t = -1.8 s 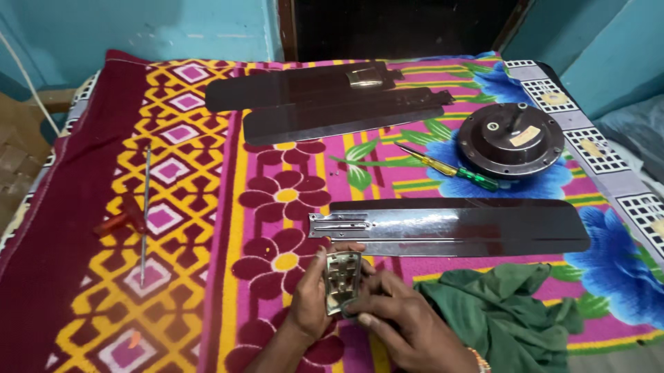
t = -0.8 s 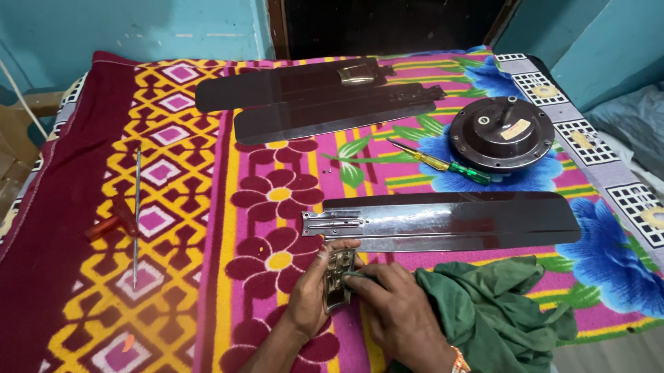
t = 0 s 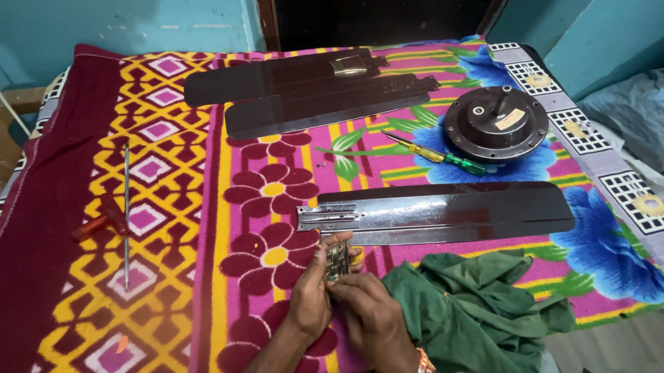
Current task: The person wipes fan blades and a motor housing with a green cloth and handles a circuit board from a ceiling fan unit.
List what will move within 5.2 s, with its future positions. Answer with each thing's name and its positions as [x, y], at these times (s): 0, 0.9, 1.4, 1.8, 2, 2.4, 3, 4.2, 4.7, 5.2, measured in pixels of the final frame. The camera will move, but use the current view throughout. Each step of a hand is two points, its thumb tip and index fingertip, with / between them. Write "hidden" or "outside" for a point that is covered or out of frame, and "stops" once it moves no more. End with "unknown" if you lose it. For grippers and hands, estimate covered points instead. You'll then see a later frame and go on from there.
small shiny metal cover plate: [336, 263] [341, 264] [349, 268] [346, 268] [343, 272] [343, 274] [346, 274] [353, 268] [350, 280] [314, 266]
left hand: [316, 248]/[347, 236] [319, 252]/[349, 240] [338, 267]/[359, 242] [320, 257]/[354, 238] [313, 252]/[351, 236] [314, 253]/[351, 237] [320, 251]/[355, 237] [346, 278]/[362, 246] [330, 286]/[362, 250] [281, 252]/[316, 228]
right hand: [342, 299]/[335, 283] [346, 294]/[350, 280] [360, 290]/[367, 273] [348, 304]/[350, 290] [376, 295]/[371, 280] [359, 304]/[358, 285] [364, 277]/[364, 262] [360, 281]/[364, 271] [379, 298]/[375, 295] [359, 317]/[347, 302]

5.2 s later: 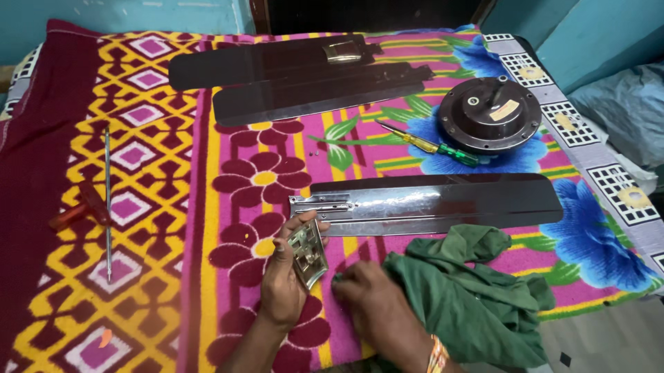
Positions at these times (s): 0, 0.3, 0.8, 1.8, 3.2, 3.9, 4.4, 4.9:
small shiny metal cover plate: [308, 253] [308, 253] [320, 267] [324, 264] [326, 272] [330, 270] [329, 272] [335, 276]
green cloth: [469, 293] [485, 281] [481, 278] [468, 277] [464, 283] [474, 276] [467, 273] [462, 281]
left hand: [276, 239]/[310, 215] [274, 231]/[312, 215] [297, 233]/[340, 232] [309, 243]/[340, 222] [314, 246]/[342, 222] [320, 241]/[349, 227] [321, 244]/[352, 231] [327, 246]/[352, 225]
right hand: [353, 303]/[341, 289] [416, 294]/[406, 291] [357, 261]/[355, 242] [330, 259]/[333, 242] [340, 262]/[341, 248] [368, 250]/[365, 238] [349, 266]/[340, 251] [348, 275]/[341, 254]

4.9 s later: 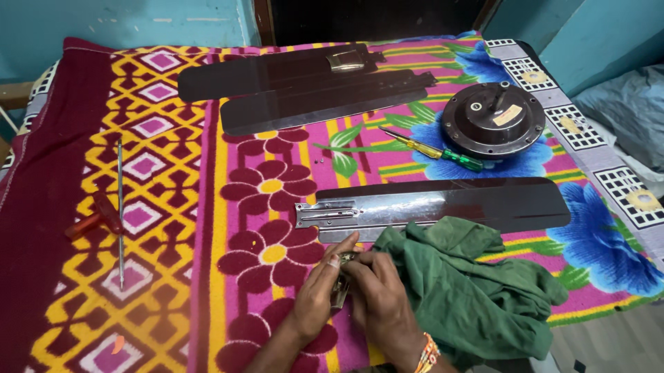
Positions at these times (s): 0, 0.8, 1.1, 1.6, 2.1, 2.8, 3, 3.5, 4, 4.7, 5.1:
small shiny metal cover plate: [340, 284] [342, 283] [342, 283] [339, 274] [330, 275] [330, 275] [331, 280] [329, 279] [332, 269] [324, 270] [320, 268]
green cloth: [467, 288] [467, 282] [470, 284] [468, 286] [463, 285] [460, 286] [466, 287] [456, 285] [445, 285] stops
left hand: [332, 254]/[356, 233] [331, 257]/[353, 237] [333, 257]/[356, 237] [322, 256]/[344, 233] [315, 251]/[343, 233] [314, 250]/[341, 234] [316, 257]/[347, 241] [315, 252]/[345, 235] [311, 252]/[340, 230] [305, 248]/[333, 226] [302, 247]/[330, 222]
right hand: [352, 283]/[346, 262] [354, 270]/[354, 256] [358, 272]/[353, 257] [358, 263]/[357, 256] [348, 293]/[337, 267] [352, 312]/[337, 282] [359, 278]/[354, 253] [361, 296]/[342, 273] [334, 320]/[323, 300] [355, 324]/[333, 298] [329, 301]/[326, 272]

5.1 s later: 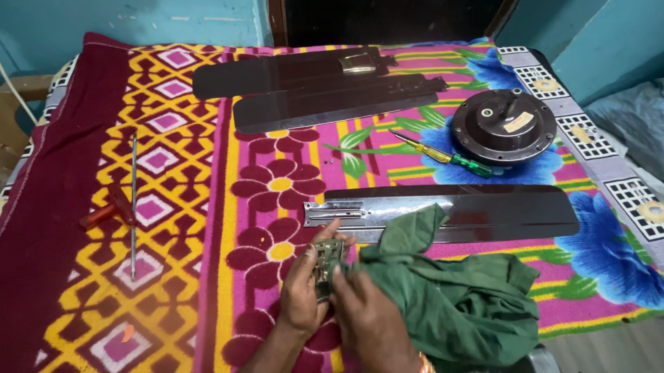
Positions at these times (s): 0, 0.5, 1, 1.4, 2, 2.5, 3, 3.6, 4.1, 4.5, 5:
small shiny metal cover plate: [328, 267] [327, 269] [331, 272] [293, 237] [134, 130] [151, 81] [270, 198] [280, 247] [284, 247] [290, 248] [288, 203]
green cloth: [451, 292] [459, 295] [456, 295] [449, 288] [438, 288] [438, 288] [438, 288] [438, 288] [438, 288] [422, 272] [383, 255]
glossy dark brown fan blade: [442, 212] [442, 212] [442, 212] [442, 212] [442, 212] [442, 212] [442, 212] [441, 210] [446, 194] stops
left hand: [310, 245]/[338, 222] [311, 245]/[334, 234] [314, 252]/[334, 243] [259, 218]/[288, 211] [27, 130]/[72, 95] [10, 77]/[92, 53] [229, 164]/[266, 162] [253, 215]/[282, 215] [258, 213]/[287, 213] [266, 214]/[301, 211] [268, 174]/[302, 173]
right hand: [336, 300]/[333, 271] [376, 264]/[368, 240] [351, 281]/[355, 265] [357, 273]/[354, 259] [313, 339]/[311, 289] [332, 331]/[320, 301] [365, 308]/[350, 296] [378, 253]/[367, 247] [369, 239]/[371, 205] [333, 326]/[327, 291] [344, 212]/[336, 203]

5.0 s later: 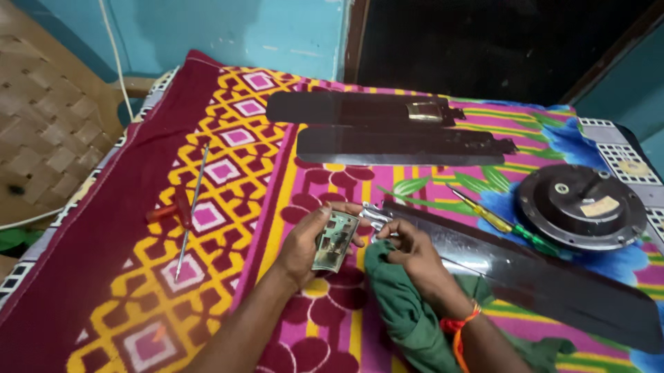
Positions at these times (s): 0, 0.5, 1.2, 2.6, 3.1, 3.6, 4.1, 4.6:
small shiny metal cover plate: [335, 240] [342, 248] [346, 241] [338, 248] [343, 267] [344, 271] stops
green cloth: [420, 316] [397, 288] [429, 280] [441, 310] [448, 321] stops
left hand: [322, 209]/[355, 214] [327, 211]/[361, 222] [330, 219]/[358, 207] [312, 226]/[336, 199] [321, 252]/[346, 231] [323, 265]/[347, 241] [328, 269]/[349, 246] [327, 271]/[349, 246]
right hand: [388, 260]/[381, 249] [382, 255]/[379, 243] [367, 266]/[363, 252] [358, 271]/[361, 257] [361, 264]/[364, 257] stops

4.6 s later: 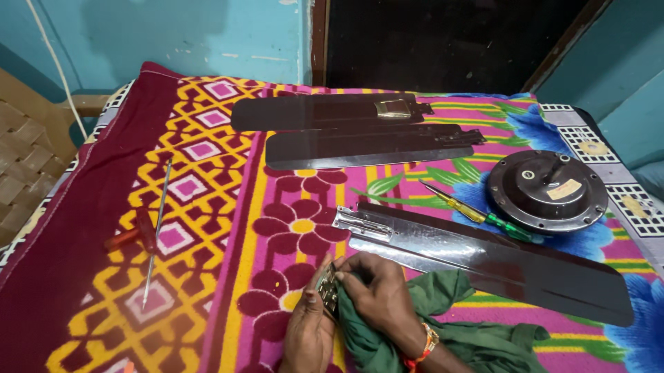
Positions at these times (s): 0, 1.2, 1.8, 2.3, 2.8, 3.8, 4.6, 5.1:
small shiny metal cover plate: [328, 290] [333, 292] [323, 284] [318, 282] [314, 282] [316, 279] [304, 285] [311, 285]
left hand: [308, 289]/[330, 260] [309, 286]/[327, 259] [295, 287]/[313, 253] [288, 284]/[311, 250] [285, 286]/[309, 250] [286, 286]/[307, 246] [272, 296]/[297, 254] [290, 293]/[306, 256]
right hand: [341, 276]/[343, 271] [349, 286]/[353, 280] [355, 282]/[356, 282] [350, 284]/[350, 278] [333, 304]/[332, 296] [351, 274]/[351, 270] [321, 318]/[324, 299] [328, 307]/[328, 298]

